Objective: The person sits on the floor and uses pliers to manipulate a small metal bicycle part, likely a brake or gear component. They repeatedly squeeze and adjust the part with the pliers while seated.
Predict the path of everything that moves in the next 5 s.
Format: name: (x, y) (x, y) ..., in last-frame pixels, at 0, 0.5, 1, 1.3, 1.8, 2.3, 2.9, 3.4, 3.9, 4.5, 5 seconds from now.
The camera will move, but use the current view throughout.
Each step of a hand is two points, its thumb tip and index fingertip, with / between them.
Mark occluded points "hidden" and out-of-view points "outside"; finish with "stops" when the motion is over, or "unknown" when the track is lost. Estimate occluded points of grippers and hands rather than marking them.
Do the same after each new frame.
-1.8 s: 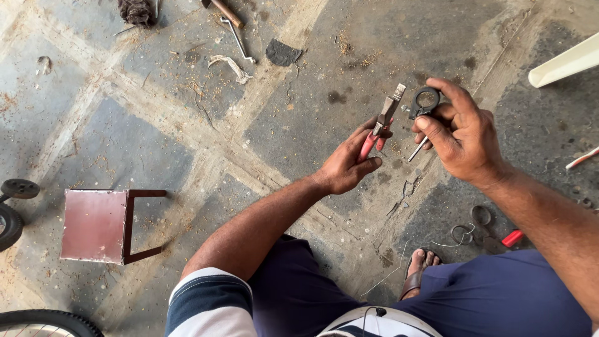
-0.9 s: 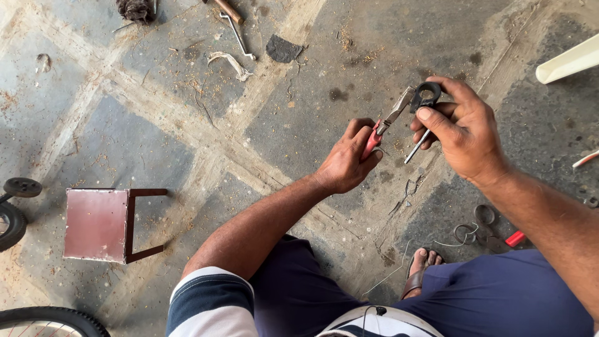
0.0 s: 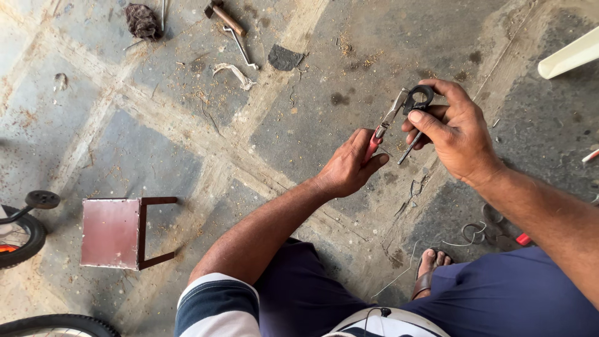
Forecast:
red-handled pliers: (382, 129) (386, 129) (385, 131) (386, 122) (389, 123) (392, 126) (397, 116) (401, 125) (414, 125) (421, 134) (408, 143)
black ring clamp with bolt: (418, 98) (421, 93) (416, 98) (420, 86) (420, 83) (423, 87) (419, 71) (414, 76) (421, 74) (421, 82) (424, 87)
metal hex key: (410, 147) (414, 143) (410, 144) (417, 131) (422, 133) (428, 136) (423, 83) hidden hidden hidden hidden
left hand: (385, 160)/(379, 138) (387, 177)/(372, 130) (381, 168)/(372, 125) (390, 168)/(376, 138) (384, 163)/(372, 135) (377, 169)/(375, 135) (402, 144)/(392, 133) (405, 172)/(388, 136) (413, 179)/(402, 150) (419, 195)/(417, 168) (413, 193)/(408, 162)
right hand: (416, 115)/(419, 86) (418, 110)/(425, 79) (414, 114)/(421, 89) (426, 101)/(432, 83) (433, 95)/(414, 110) (436, 101)/(422, 118) (444, 69)/(429, 96) (429, 83)/(413, 109) (440, 76)/(426, 110) (430, 90)/(432, 106) (433, 92)/(431, 84)

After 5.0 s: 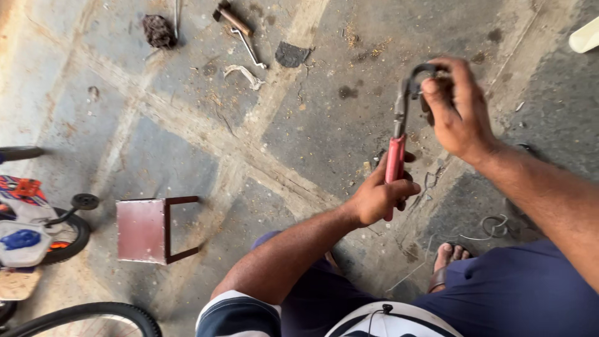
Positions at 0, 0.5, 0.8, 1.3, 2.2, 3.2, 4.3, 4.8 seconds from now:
red-handled pliers: (398, 140) (396, 170) (418, 194) (418, 194) (454, 169) (453, 161) (462, 164) (473, 142)
black ring clamp with bolt: (421, 79) (433, 83) (444, 87) (402, 105) (412, 145) (426, 134) (426, 130) (443, 142)
metal hex key: hidden (459, 117) (468, 120) hidden hidden (468, 195) stops
left hand: (415, 188)/(412, 156) (409, 186)/(397, 178) (424, 126)/(408, 115) (415, 110)/(417, 104) (427, 152)/(425, 137) (435, 139)/(424, 120) (416, 127)/(425, 123) (430, 132)/(439, 141)
right hand: (430, 84)/(430, 75) (454, 75)/(435, 82) (464, 84)/(435, 87) (450, 129)/(450, 132) (465, 199)/(456, 179) (469, 194)/(462, 185) (474, 196)/(463, 172) (476, 174)/(479, 139)

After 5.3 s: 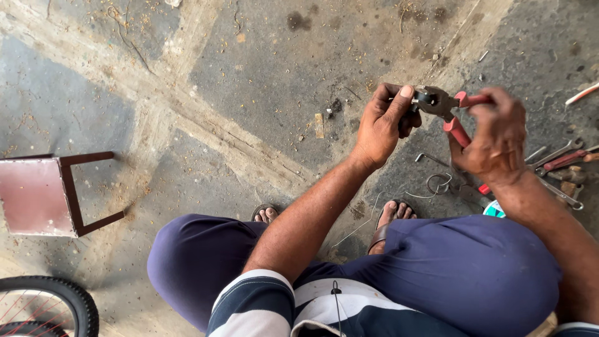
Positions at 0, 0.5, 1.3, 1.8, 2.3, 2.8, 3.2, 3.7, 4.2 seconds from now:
red-handled pliers: (454, 109) (443, 113) (420, 121) (419, 119) (437, 124) (428, 129) (425, 136) stops
black ring clamp with bolt: (413, 101) (401, 107) (385, 116) (390, 105) (376, 92) (385, 104) (389, 107) (389, 120) (384, 126)
left hand: (405, 89)/(409, 99) (395, 91)/(396, 102) (382, 97)/(384, 106) (385, 93)/(394, 104) (386, 100)/(380, 88) (396, 112)/(387, 95) (392, 112)/(389, 99) (417, 141)/(397, 113) (415, 145)/(397, 119)
right hand: (449, 121)/(469, 100) (453, 119)/(467, 102) (421, 130)/(441, 122) (414, 143)/(429, 104) (430, 151)/(427, 134) (430, 158)/(430, 138) (431, 166)/(434, 147) (438, 170)/(453, 135) (447, 165)/(451, 131)

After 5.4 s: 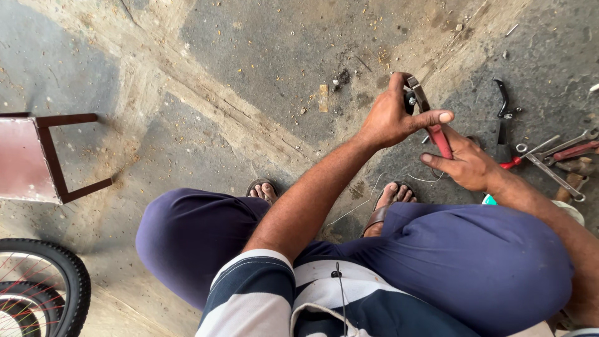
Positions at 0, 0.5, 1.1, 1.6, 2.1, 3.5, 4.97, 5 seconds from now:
red-handled pliers: (431, 120) (440, 114) (434, 121) (452, 104) (424, 145) (410, 130) stops
black ring clamp with bolt: (410, 99) (419, 98) (414, 102) (416, 97) (381, 92) (335, 101) stops
red-handled screwdriver: (515, 162) (515, 162) (515, 162) (515, 162) (515, 162) (454, 114) (447, 153) (447, 153)
left hand: (446, 121)/(410, 86) (453, 119)/(418, 81) (449, 126)/(414, 84) (447, 117)/(419, 80) (397, 96)/(386, 91) (347, 111)/(341, 93) (333, 108)/(338, 93) (335, 109)/(339, 92)
right hand: (425, 158)/(425, 124) (430, 148)/(437, 128) (429, 153)/(439, 112) (445, 134)/(454, 118) (412, 153)/(418, 153) (456, 122)/(455, 109) (496, 143)/(506, 132) (515, 140)/(524, 129)

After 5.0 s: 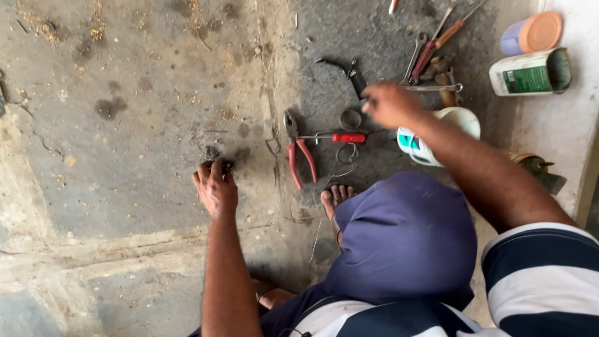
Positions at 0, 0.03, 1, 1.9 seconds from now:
black ring clamp with bolt: (221, 168) (222, 167) (218, 167) (206, 179)
orange-handled screwdriver: (455, 27) (455, 27) hidden (248, 121)
left hand: (230, 172)/(222, 159) (231, 172)/(222, 158) (230, 169)/(207, 161) (211, 179)/(195, 175)
right hand: (361, 104)/(361, 89) (372, 91)/(372, 77) unknown

